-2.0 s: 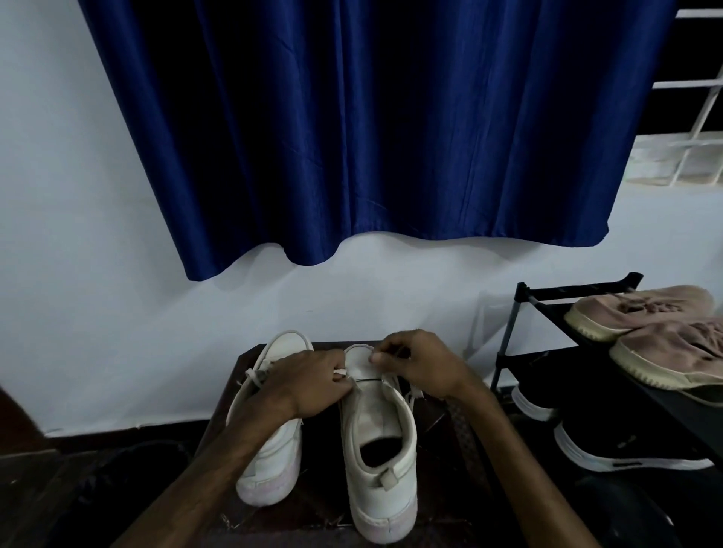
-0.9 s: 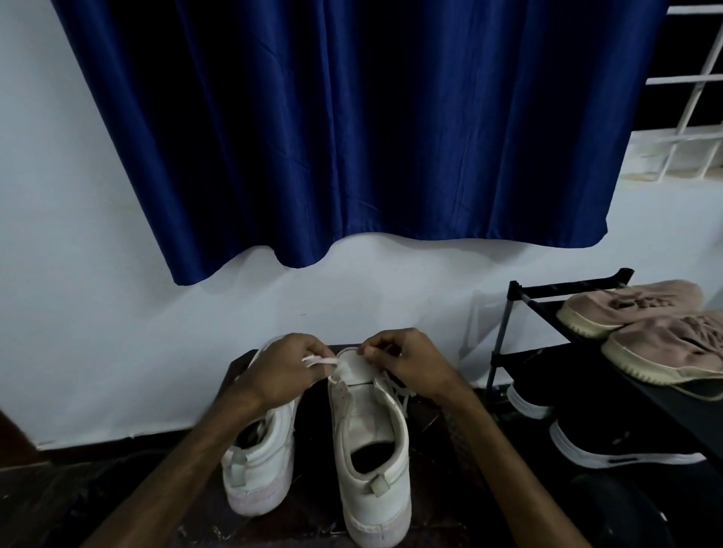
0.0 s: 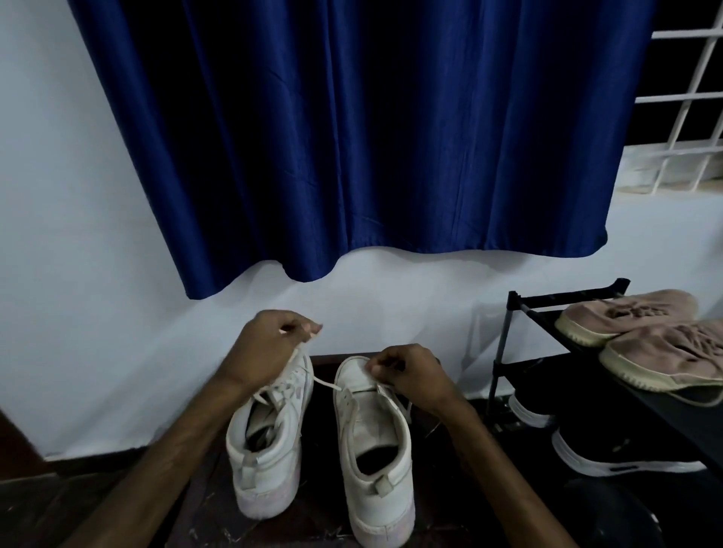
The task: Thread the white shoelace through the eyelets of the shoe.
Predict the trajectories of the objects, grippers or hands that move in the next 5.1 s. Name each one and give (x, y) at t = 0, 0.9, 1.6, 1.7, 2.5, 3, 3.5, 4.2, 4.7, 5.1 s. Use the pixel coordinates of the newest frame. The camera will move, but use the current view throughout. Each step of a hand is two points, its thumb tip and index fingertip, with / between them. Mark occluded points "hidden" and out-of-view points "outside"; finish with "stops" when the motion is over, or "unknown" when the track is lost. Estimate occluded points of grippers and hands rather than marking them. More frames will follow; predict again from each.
white shoelace: (323, 383) (321, 387) (375, 230) (361, 240) (269, 46) (281, 66) (358, 120) (397, 328) (415, 432) (398, 432)
white sneaker being laced: (376, 454) (374, 453) (315, 449) (315, 449) (315, 449) (315, 449) (315, 449) (315, 449) (364, 471) (346, 456)
left hand: (311, 320)/(320, 328) (274, 348)/(281, 356) (234, 75)/(257, 87) (220, 33)/(240, 43) outside outside outside (244, 136)/(255, 168) (325, 381)/(314, 362) (317, 354)/(305, 360)
right hand: (373, 369)/(368, 369) (365, 376)/(365, 373) (339, 67)/(331, 75) (332, 67)/(323, 78) outside outside outside (336, 181)/(324, 178) (346, 395)/(345, 380) (368, 377)/(370, 359)

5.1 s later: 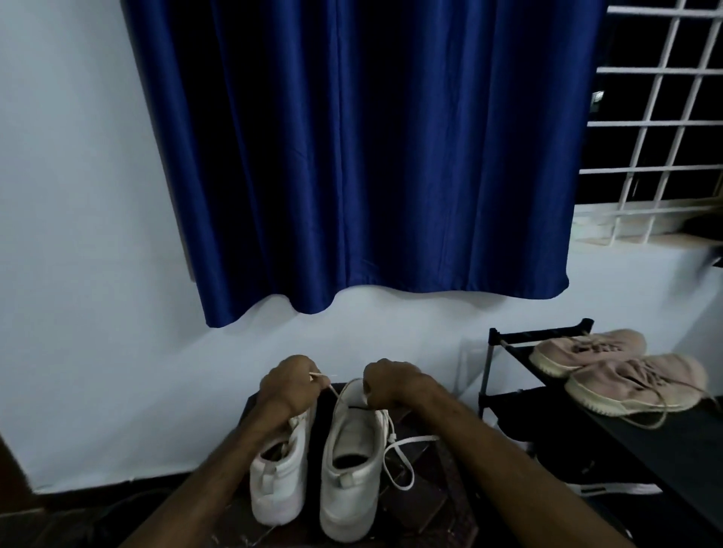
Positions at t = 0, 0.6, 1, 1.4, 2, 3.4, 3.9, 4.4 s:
white shoelace: (395, 447) (371, 243) (362, 119) (362, 109) (356, 115) (422, 436) (409, 423) (349, 407)
white sneaker being laced: (354, 461) hidden hidden hidden hidden (355, 452) (361, 445) (381, 448)
left hand: (327, 377)/(317, 383) (284, 55)/(301, 61) outside outside outside (308, 337)/(311, 338) (346, 401)/(340, 409) (347, 409)/(353, 420)
right hand: (370, 399)/(371, 383) (364, 91)/(358, 101) outside outside outside (386, 315)/(385, 314) (366, 377)/(369, 373) (358, 412)/(368, 389)

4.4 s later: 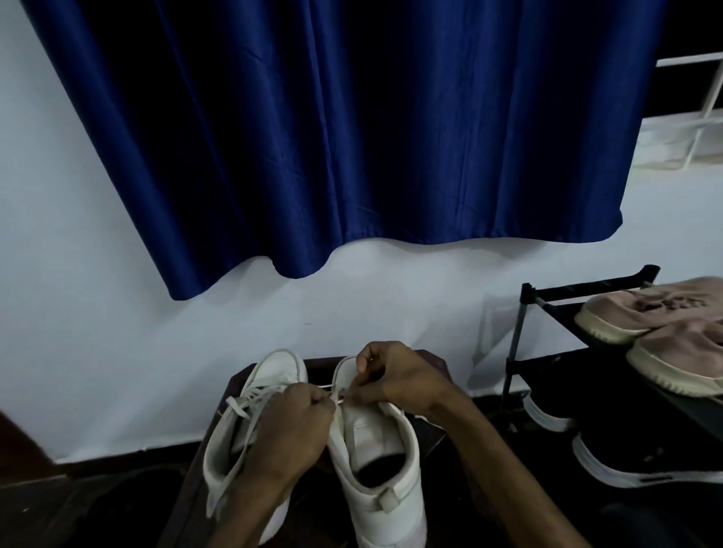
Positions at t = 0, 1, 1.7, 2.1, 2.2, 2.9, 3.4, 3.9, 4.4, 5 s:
white shoelace: (337, 400) (302, 391) (293, 422) (342, 401) (318, 401) (207, 468) (244, 477) (276, 486) (326, 404) (308, 332)
white sneaker being laced: (377, 458) (391, 463) (387, 469) (387, 469) (386, 470) (380, 471) (384, 472) (382, 470) stops
left hand: (333, 405)/(341, 418) (350, 397)/(345, 399) (245, 364)/(251, 365) (319, 387)/(330, 397) (290, 389)/(307, 407) (4, 406)/(41, 471) unknown
right hand: (350, 404)/(362, 375) (366, 413)/(369, 374) (365, 411)/(365, 388) (362, 410)/(364, 386) (364, 413)/(364, 388) (349, 416)/(361, 381) (358, 412)/(370, 374) (353, 417)/(373, 378) (323, 386)/(322, 379) (330, 311)/(328, 310)

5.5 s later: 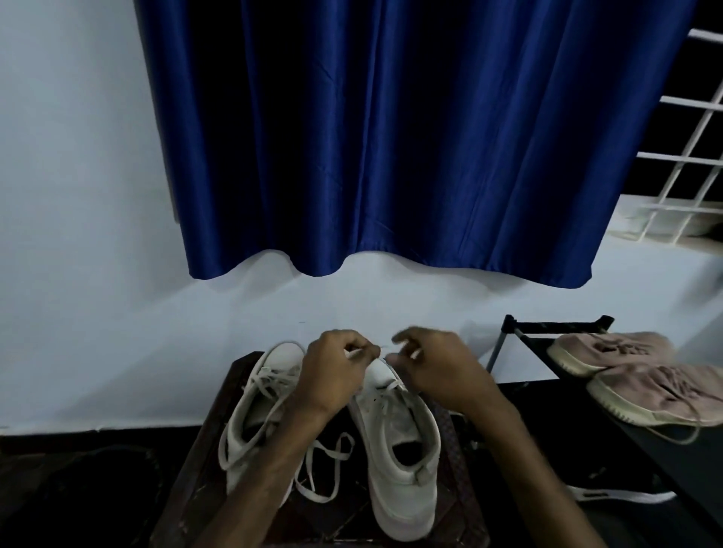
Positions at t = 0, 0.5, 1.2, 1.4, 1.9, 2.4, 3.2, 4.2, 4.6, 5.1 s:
white shoelace: (325, 458) (327, 480) (322, 473) (312, 469) (428, 413) (442, 433) (410, 396) (411, 397) (411, 409) (409, 401)
white sneaker being laced: (399, 450) (405, 457) (380, 450) (373, 448) (389, 447) (384, 446) (387, 452) (388, 449) (398, 442) (397, 440)
left hand: (378, 346)/(377, 353) (402, 384)/(397, 392) (402, 387)/(399, 387) (407, 383)/(401, 390) (407, 399)/(411, 393) (408, 390)/(408, 396) (407, 393)/(409, 401) (416, 396)/(407, 396) (415, 402)/(401, 362) (415, 397)/(393, 359)
right hand: (383, 357)/(389, 341) (419, 388)/(406, 386) (419, 386)/(404, 396) (407, 390)/(407, 397) (446, 429)/(447, 439) (466, 468)/(475, 473) (407, 395)/(415, 403) (411, 396)/(419, 405) (425, 429)/(432, 426) (421, 420)/(433, 419)

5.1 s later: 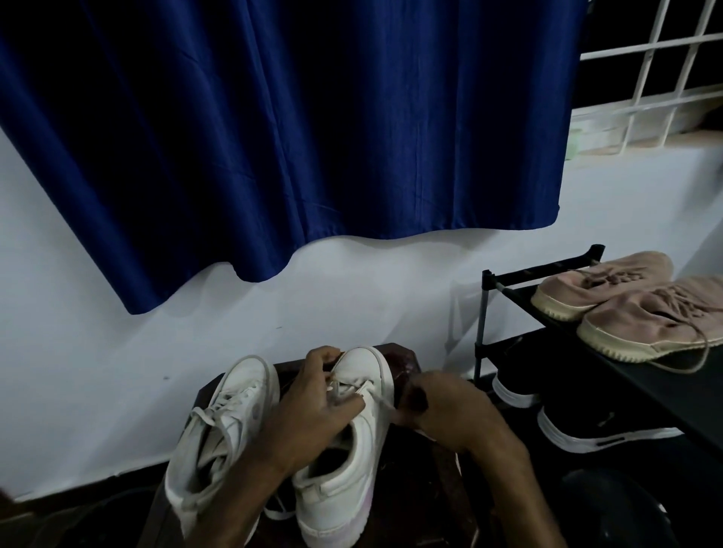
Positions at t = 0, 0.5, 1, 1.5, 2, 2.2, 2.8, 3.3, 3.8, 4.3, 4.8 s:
white shoelace: (373, 395) (348, 388) (344, 389) (339, 391) (347, 380) (345, 379) (337, 256) (305, 178) outside outside (461, 449)
white sneaker being laced: (343, 452) (340, 452) (338, 456) (341, 456) (359, 445) (356, 444) (325, 491) stops
left hand: (366, 395)/(345, 355) (319, 390)/(317, 404) (312, 389)/(316, 392) (293, 385)/(295, 394) (329, 385)/(323, 393) (309, 369)/(318, 392) (141, 155)/(157, 176) outside outside outside (265, 325)/(256, 311)
right hand: (387, 414)/(404, 408) (368, 389)/(382, 396) (368, 390)/(380, 399) (367, 386)/(378, 396) (373, 371)/(377, 370) (371, 371)/(384, 371) (317, 36)/outside outside outside unknown

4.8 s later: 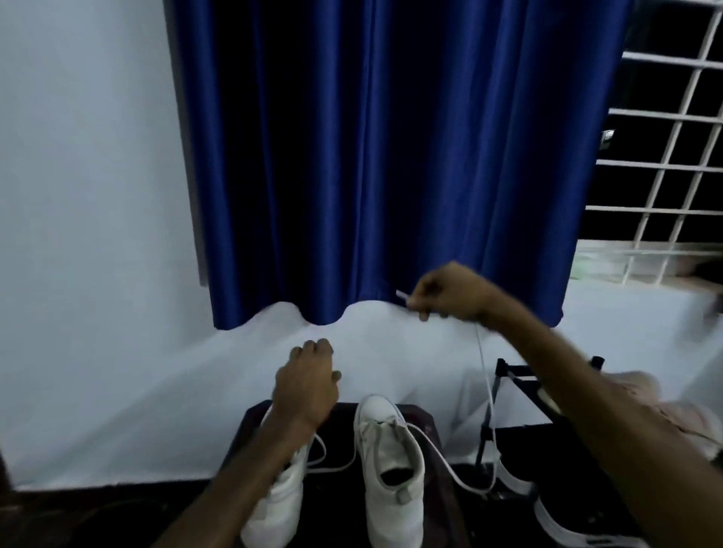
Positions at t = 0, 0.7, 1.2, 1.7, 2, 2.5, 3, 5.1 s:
white shoelace: (480, 480) (374, 425) (367, 427) (368, 427) (365, 426) (377, 428) (366, 441) (363, 446)
left hand: (337, 366)/(330, 354) (371, 424)/(365, 420) (361, 424)/(360, 430) (351, 428)/(359, 441) (349, 434)/(356, 442) (371, 436)/(372, 434) (349, 443)/(355, 443) (359, 473)/(343, 504)
right hand: (407, 303)/(413, 311) (378, 426)/(380, 429) (371, 425)/(373, 430) (370, 428)/(373, 435) (368, 426)/(371, 433) (376, 414)/(383, 439) (393, 439)/(389, 443) (392, 442)/(392, 422)

